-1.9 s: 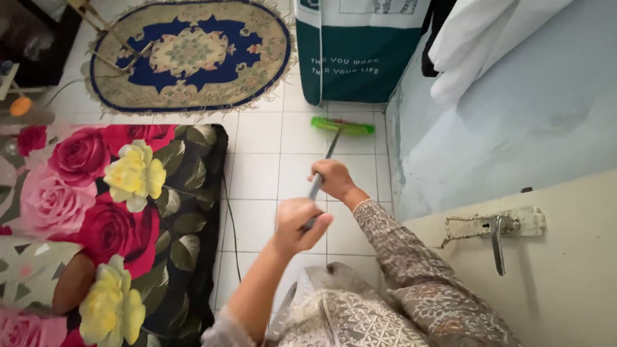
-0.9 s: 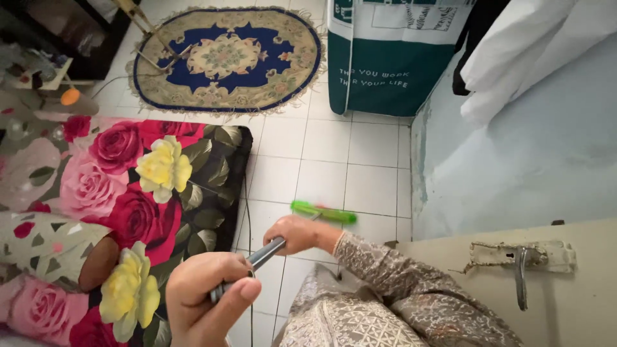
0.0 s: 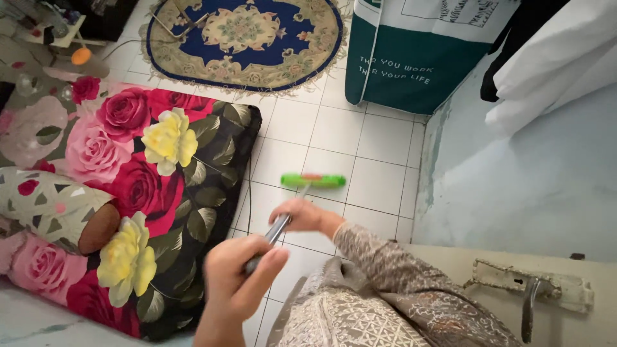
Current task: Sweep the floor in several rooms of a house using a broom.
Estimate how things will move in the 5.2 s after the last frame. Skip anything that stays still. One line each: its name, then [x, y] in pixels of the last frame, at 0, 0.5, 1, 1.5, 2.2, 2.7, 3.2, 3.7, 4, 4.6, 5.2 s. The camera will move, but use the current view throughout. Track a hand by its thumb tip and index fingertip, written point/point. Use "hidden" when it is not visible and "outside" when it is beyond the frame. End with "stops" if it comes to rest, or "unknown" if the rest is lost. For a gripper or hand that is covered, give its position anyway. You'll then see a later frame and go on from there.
green-headed broom with grey handle: [312, 180] [352, 165] [408, 118] [408, 137] [411, 200] [354, 234] [403, 181] [339, 214] [353, 176] [347, 127] [313, 31]
left hand: [280, 253]/[269, 264] [317, 269]/[298, 265] [407, 227]/[389, 223] [409, 267]/[390, 261] [384, 327]/[354, 305] [285, 336]/[267, 325] [326, 249]/[310, 250] [244, 277]/[227, 272] [252, 243]/[237, 236] [279, 110]/[267, 120] [261, 22]/[251, 28]
right hand: [279, 230]/[271, 224] [304, 205]/[297, 202] [388, 174]/[382, 169] [374, 202]/[378, 190] [356, 226]/[364, 227] [290, 242]/[296, 240] [340, 202]/[341, 199] [284, 227]/[284, 223] [303, 197]/[301, 193] [299, 158]/[300, 159] [284, 82]/[284, 81]

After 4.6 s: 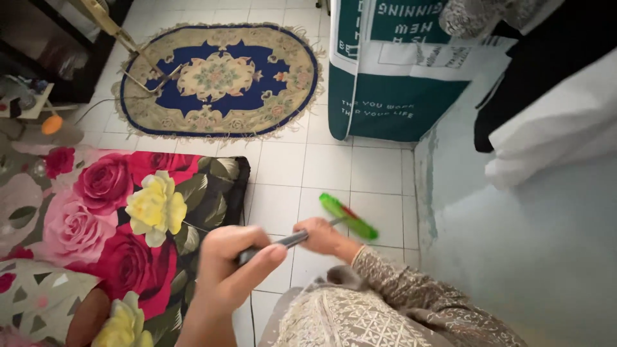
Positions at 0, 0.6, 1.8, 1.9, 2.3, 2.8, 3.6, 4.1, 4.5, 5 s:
green-headed broom with grey handle: [348, 217] [297, 116] [254, 30] [245, 33] [238, 0] outside outside outside outside outside
left hand: [281, 252]/[268, 262] [246, 138]/[236, 144] outside outside outside outside outside outside outside outside
right hand: [298, 236]/[298, 237] [271, 155]/[270, 153] [243, 63]/[249, 64] [234, 64]/[234, 61] [226, 36]/[225, 37] outside outside outside outside outside

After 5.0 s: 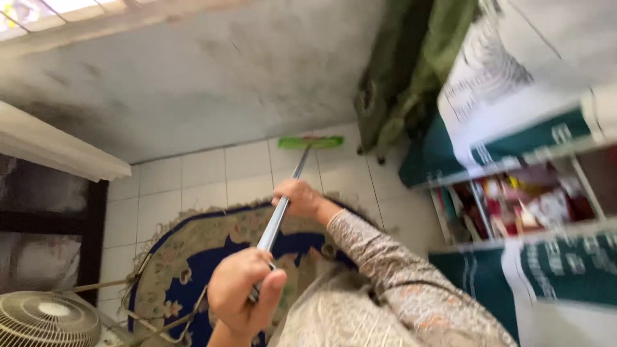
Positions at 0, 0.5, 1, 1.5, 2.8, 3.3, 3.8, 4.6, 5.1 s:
green-headed broom with grey handle: [310, 143] [250, 116] [288, 89] [309, 89] [188, 74] [79, 122] [105, 120] [19, 159] outside
left hand: [283, 267]/[269, 278] [246, 175]/[239, 184] [223, 147]/[213, 154] [315, 159]/[296, 165] [139, 77]/[133, 96] [123, 109]/[117, 122] [84, 112]/[78, 127] [81, 132]/[82, 146] [19, 98]/[20, 113]
right hand: [276, 198]/[284, 197] [243, 181]/[250, 175] [257, 150]/[266, 151] [302, 147]/[311, 149] [211, 141]/[220, 137] [142, 178]/[146, 171] [160, 179]/[164, 173] [100, 187]/[100, 179] [64, 157]/[61, 158]

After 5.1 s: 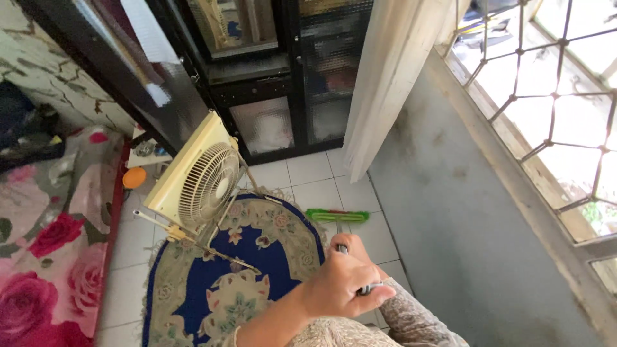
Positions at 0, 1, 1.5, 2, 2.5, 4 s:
green-headed broom with grey handle: [337, 216] [350, 159] [385, 218] [336, 166] [345, 197] [368, 217]
left hand: [391, 293]/[371, 288] [391, 268]/[371, 264] [398, 314]/[371, 304] [350, 264]/[330, 267] [353, 269]/[334, 273] [410, 324]/[389, 314]
right hand: [335, 256]/[335, 247] [344, 224]/[349, 221] [343, 264]/[355, 268] [307, 223]/[315, 222] [311, 249]/[319, 249] [343, 262]/[354, 263]

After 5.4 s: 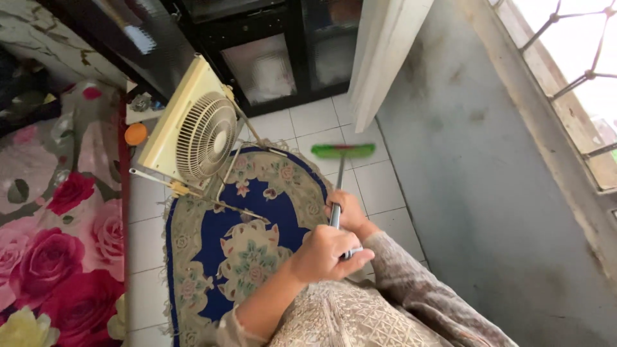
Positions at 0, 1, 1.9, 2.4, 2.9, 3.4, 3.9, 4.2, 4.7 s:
green-headed broom with grey handle: [343, 151] [358, 116] [427, 225] [367, 150] [380, 191] [386, 206] [445, 254] [435, 175] [400, 150]
left hand: [371, 256]/[352, 257] [383, 212]/[363, 212] outside/[340, 321] [391, 230]/[375, 228] [373, 226]/[355, 230] [394, 254]/[370, 257] [393, 289]/[375, 287] [449, 266]/[425, 266] [456, 217]/[431, 216]
right hand: [324, 210]/[331, 208] [336, 174]/[339, 171] [338, 243]/[350, 248] [335, 191]/[340, 190] [328, 219]/[335, 214] [338, 237]/[344, 230] [347, 256]/[350, 247] [366, 202]/[376, 203] [376, 182]/[375, 172]

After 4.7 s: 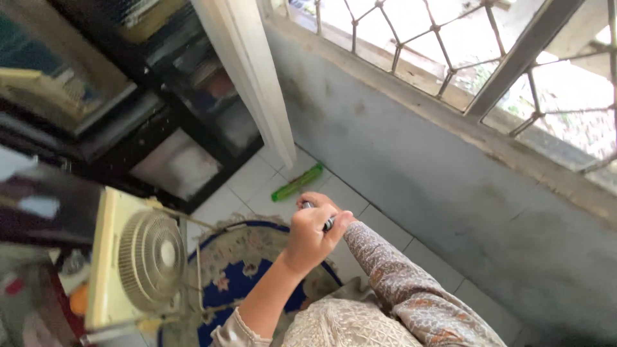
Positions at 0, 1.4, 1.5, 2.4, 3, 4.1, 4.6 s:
green-headed broom with grey handle: [297, 182] outside outside [384, 272] outside outside outside
left hand: [351, 215]/[337, 224] [402, 304]/[394, 304] [395, 299]/[393, 297] outside outside outside outside
right hand: [305, 214]/[301, 206] [385, 310]/[393, 316] [388, 312]/[394, 317] [362, 293]/[354, 281] [396, 324]/[399, 336] outside outside

